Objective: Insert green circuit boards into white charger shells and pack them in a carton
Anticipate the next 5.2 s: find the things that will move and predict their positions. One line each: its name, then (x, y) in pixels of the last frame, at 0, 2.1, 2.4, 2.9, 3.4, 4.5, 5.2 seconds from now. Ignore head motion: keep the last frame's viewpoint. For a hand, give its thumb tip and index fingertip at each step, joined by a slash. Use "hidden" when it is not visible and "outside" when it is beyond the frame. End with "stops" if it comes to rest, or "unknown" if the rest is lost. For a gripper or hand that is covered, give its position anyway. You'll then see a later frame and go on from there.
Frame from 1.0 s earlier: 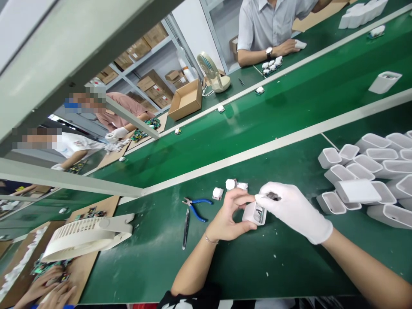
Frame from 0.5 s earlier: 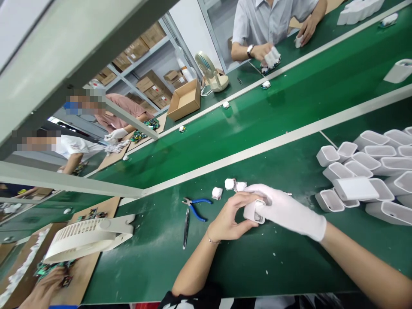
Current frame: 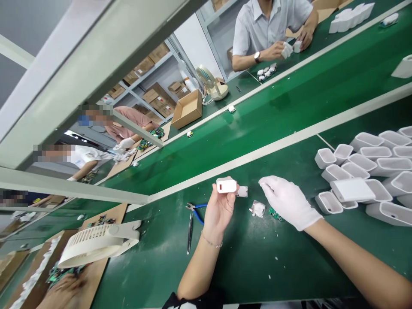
white charger shell: (226, 185) (247, 142) stops
white charger shell: hidden (278, 204) (222, 211) (221, 222) (224, 219) (227, 225) (238, 234)
circuit board with white padding: (243, 191) hidden (241, 193) (238, 213) (236, 217) (232, 225) (241, 235)
left hand: (217, 182)/(228, 179) (272, 194)/(273, 199) (223, 202)/(224, 207) (235, 224)/(231, 207) (237, 225)/(229, 207) (239, 238)/(221, 218) (246, 249)/(226, 225)
right hand: (264, 184)/(259, 186) (266, 187)/(260, 182) (247, 194)/(247, 190) (252, 207)/(245, 204) (246, 217)/(244, 217) (240, 223)/(232, 209) (241, 232)/(233, 228)

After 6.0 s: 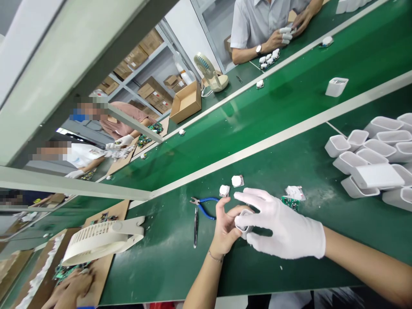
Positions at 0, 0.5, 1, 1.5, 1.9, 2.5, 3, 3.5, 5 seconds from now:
white charger shell: (244, 222) (241, 219) (243, 208) (246, 185) (239, 146) (253, 134) stops
white charger shell: (337, 146) (337, 146) (337, 146) (337, 146) (337, 146) (320, 140) (248, 197) (244, 195) (249, 205)
circuit board with white padding: (295, 192) (295, 192) hidden hidden hidden hidden (290, 196) (278, 183) (260, 201)
left hand: (242, 233)/(231, 199) (239, 232)/(225, 200) (229, 211)/(231, 194) (229, 176)/(238, 170) (241, 141)/(240, 133) (321, 147)/(319, 149) (247, 198)/(246, 192) (249, 201)/(240, 185) (258, 210)/(245, 191)
right hand: (249, 234)/(245, 233) (250, 237)/(243, 224) (274, 187)/(259, 180) (267, 179)/(267, 186) (271, 174)/(276, 178) (279, 175)/(284, 175) (294, 195)/(289, 200) (284, 183)/(271, 175) (267, 203)/(266, 204)

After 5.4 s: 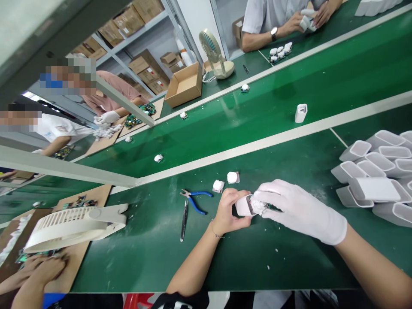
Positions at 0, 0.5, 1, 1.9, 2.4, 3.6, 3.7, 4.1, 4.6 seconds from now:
white charger shell: (244, 206) (243, 207) (248, 212) (251, 212) (256, 215) (249, 198) (248, 189) (258, 167) (329, 99)
circuit board with white padding: (257, 205) (256, 206) (254, 211) (254, 210) (258, 213) (244, 196) hidden hidden hidden
circuit board with white padding: (158, 159) (158, 159) (158, 159) (158, 159) (158, 159) (158, 159) (158, 159) (158, 159) (236, 130)
left hand: (252, 214)/(240, 195) (252, 214)/(241, 196) (256, 222)/(243, 201) (259, 226)/(243, 202) (261, 228)/(249, 204) (246, 210)/(235, 182) (235, 189)/(234, 173) (232, 166)/(243, 163) (248, 134)/(248, 114)
right hand: (263, 207)/(261, 207) (264, 207)/(259, 205) (255, 207)/(243, 190) (252, 205)/(241, 194) unknown

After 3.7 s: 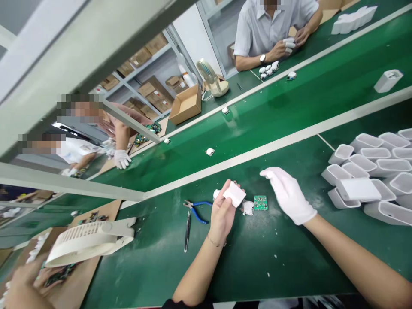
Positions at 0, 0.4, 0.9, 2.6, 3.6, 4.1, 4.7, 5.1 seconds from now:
white charger shell: (234, 194) (248, 173) (305, 110) stops
white charger shell: (357, 189) (357, 189) (357, 189) (277, 163) (235, 201) stops
circuit board with white padding: (210, 152) (210, 152) (225, 145) hidden (244, 199) (243, 201) (241, 203) (245, 204)
left hand: (230, 196)/(229, 181) (228, 174)/(238, 172) (244, 144)/(242, 126) (283, 169)/(277, 152) (241, 209)/(223, 186) (241, 210)/(224, 188) (243, 213)/(225, 191) (243, 214)/(223, 191)
right hand: (273, 175)/(262, 175) (262, 175)/(259, 181) (261, 173)/(261, 181) unknown

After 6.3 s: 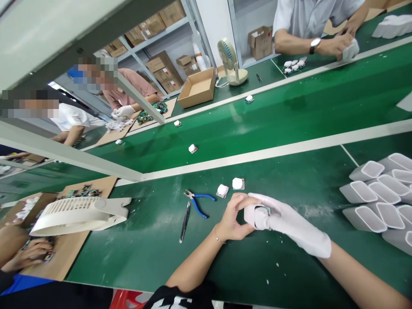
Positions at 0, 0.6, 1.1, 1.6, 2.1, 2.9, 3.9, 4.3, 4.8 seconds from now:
white charger shell: (254, 215) (260, 213) (266, 216) (258, 215) (262, 217) (252, 187) (276, 147) (285, 131) (285, 131)
circuit board with white padding: (192, 149) (192, 149) (192, 149) (192, 149) (192, 149) (192, 149) (262, 131) (290, 157) (291, 166)
left hand: (262, 229)/(245, 196) (264, 228)/(248, 200) (267, 228)/(253, 200) (260, 233)/(240, 186) (259, 232)/(237, 181) (240, 179)/(246, 177) (259, 136)/(255, 118) (284, 161)/(295, 134) (372, 238)/(360, 214)
right hand: (257, 217)/(246, 196) (256, 210)/(252, 191) (263, 209)/(255, 196) (259, 222)/(252, 216) (275, 259)/(259, 202) (292, 183)/(286, 170) (279, 178)/(270, 172) (305, 162)/(284, 160) unknown

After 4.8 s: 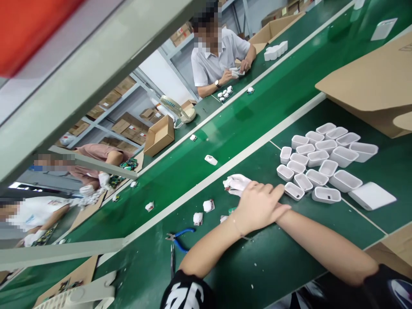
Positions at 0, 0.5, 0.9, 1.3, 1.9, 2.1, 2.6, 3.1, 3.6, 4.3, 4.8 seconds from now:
white charger shell: (294, 191) (243, 205) (210, 220) (204, 229) (200, 230) (199, 231) (201, 233) (204, 232) (215, 232) (219, 229) (220, 230)
circuit board with white padding: (228, 177) (229, 185) (210, 208) (197, 225) (192, 229) (189, 230) (181, 235) (182, 235) (193, 236) (196, 234) (197, 235)
left hand: (289, 206)/(282, 191) (242, 212)/(245, 214) (215, 227)/(200, 214) (219, 236)/(190, 218) (217, 237)/(186, 218) (216, 237)/(186, 220) (218, 240)/(188, 223) (219, 240)/(191, 223) (224, 243)/(199, 223) (224, 240)/(204, 221) (226, 240)/(214, 219)

